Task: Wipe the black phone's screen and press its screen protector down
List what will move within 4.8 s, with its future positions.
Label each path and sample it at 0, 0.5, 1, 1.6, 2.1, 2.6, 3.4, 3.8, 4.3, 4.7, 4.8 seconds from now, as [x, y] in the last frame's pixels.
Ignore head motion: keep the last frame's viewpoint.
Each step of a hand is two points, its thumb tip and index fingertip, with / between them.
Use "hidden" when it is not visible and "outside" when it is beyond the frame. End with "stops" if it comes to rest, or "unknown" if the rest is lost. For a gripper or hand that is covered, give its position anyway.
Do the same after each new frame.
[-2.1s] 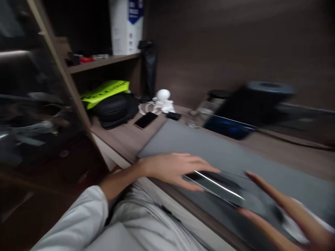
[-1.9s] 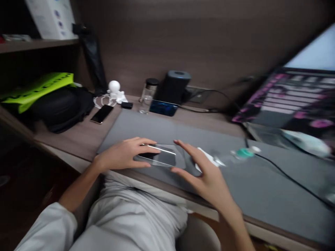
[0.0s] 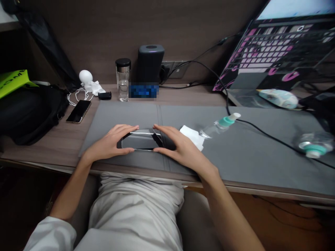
left hand: [135, 151]/[140, 127] [132, 148]/[135, 129] [133, 152]/[135, 132] [130, 151]/[130, 134] stops
right hand: [154, 149]/[152, 126] [154, 148]/[152, 130] [154, 150]/[152, 131] [156, 151]/[154, 132] [156, 151]/[154, 132] [155, 151]/[152, 137] stops

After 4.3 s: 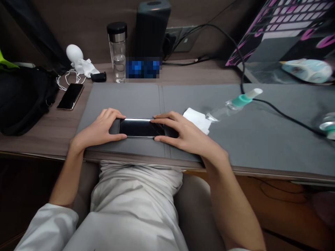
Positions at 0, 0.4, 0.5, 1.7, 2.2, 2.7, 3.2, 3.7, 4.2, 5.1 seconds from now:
clear screen protector: [141, 128] [141, 128] [141, 128] [141, 131] [140, 137] [143, 135] [139, 128] stops
left hand: [127, 136]/[125, 120] [127, 136]/[125, 120] [128, 136]/[125, 120] [128, 140]/[127, 124] [130, 144]/[128, 129] [129, 144]/[128, 127] [127, 137]/[125, 121] stops

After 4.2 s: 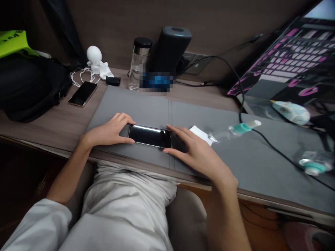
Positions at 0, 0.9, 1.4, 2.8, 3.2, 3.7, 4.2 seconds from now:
white folded wipe: [201, 135] [201, 135] [201, 135] [168, 137] [165, 131] [166, 136] [164, 130]
right hand: [164, 149]/[165, 126] [137, 142]/[131, 135] [166, 140]/[154, 136] [167, 152]/[160, 140] [158, 149]/[156, 133] [158, 151]/[157, 139] [155, 146]/[154, 132]

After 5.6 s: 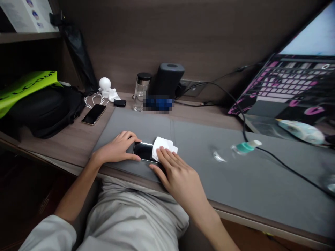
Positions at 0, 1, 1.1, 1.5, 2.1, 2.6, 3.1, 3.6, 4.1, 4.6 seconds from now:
white folded wipe: [164, 148] [158, 148] [157, 146] [156, 154] [153, 150] [143, 141] [140, 144] [148, 150] [165, 149] [171, 146]
left hand: [142, 160]/[142, 144] [141, 159]/[142, 142] [142, 159]/[142, 143] [142, 158]/[142, 142] [142, 158]/[142, 142] [143, 158]/[144, 130] [139, 156]/[143, 130] [140, 159]/[144, 138] [143, 161]/[144, 142] [143, 161]/[144, 142]
right hand: [152, 165]/[157, 150] [147, 167]/[150, 150] [147, 163]/[149, 147] [144, 173]/[147, 155] [141, 169]/[144, 152] [131, 158]/[136, 143] [127, 167]/[134, 149] [141, 167]/[140, 154] [165, 163]/[159, 153] [169, 156]/[164, 149]

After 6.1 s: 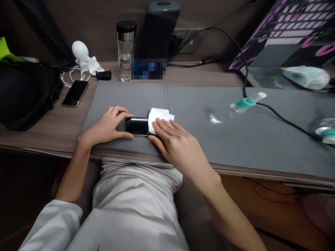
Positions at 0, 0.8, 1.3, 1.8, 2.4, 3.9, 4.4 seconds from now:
white folded wipe: [160, 119] [157, 122] [155, 118] [153, 127] [149, 119] [149, 121] [141, 122]
right hand: [152, 136]/[151, 123] [147, 141]/[147, 127] [143, 140]/[145, 122] [139, 150]/[145, 131] [138, 141]/[140, 121] [137, 144]/[140, 126] [136, 142]/[134, 126]

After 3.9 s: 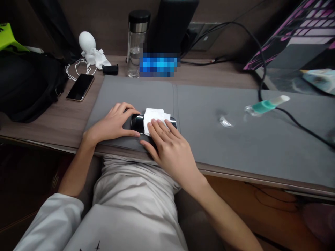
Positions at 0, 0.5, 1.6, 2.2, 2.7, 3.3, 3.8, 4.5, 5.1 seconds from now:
white folded wipe: [156, 119] [148, 120] [140, 117] [135, 118] [142, 124] [164, 127] [207, 135] [217, 123] [217, 123]
left hand: [142, 136]/[141, 116] [142, 136]/[138, 117] [137, 132]/[139, 114] [138, 137]/[140, 104] [138, 138]/[140, 109] [139, 135]/[141, 114] [141, 131]/[142, 120] [140, 131]/[142, 123] [140, 133]/[140, 122]
right hand: [142, 142]/[146, 124] [141, 140]/[140, 123] [130, 130]/[132, 120] [132, 135]/[128, 126] [146, 140]/[136, 134] [176, 137]/[160, 134] [197, 131]/[188, 117] [173, 133]/[167, 121] [173, 134]/[168, 121]

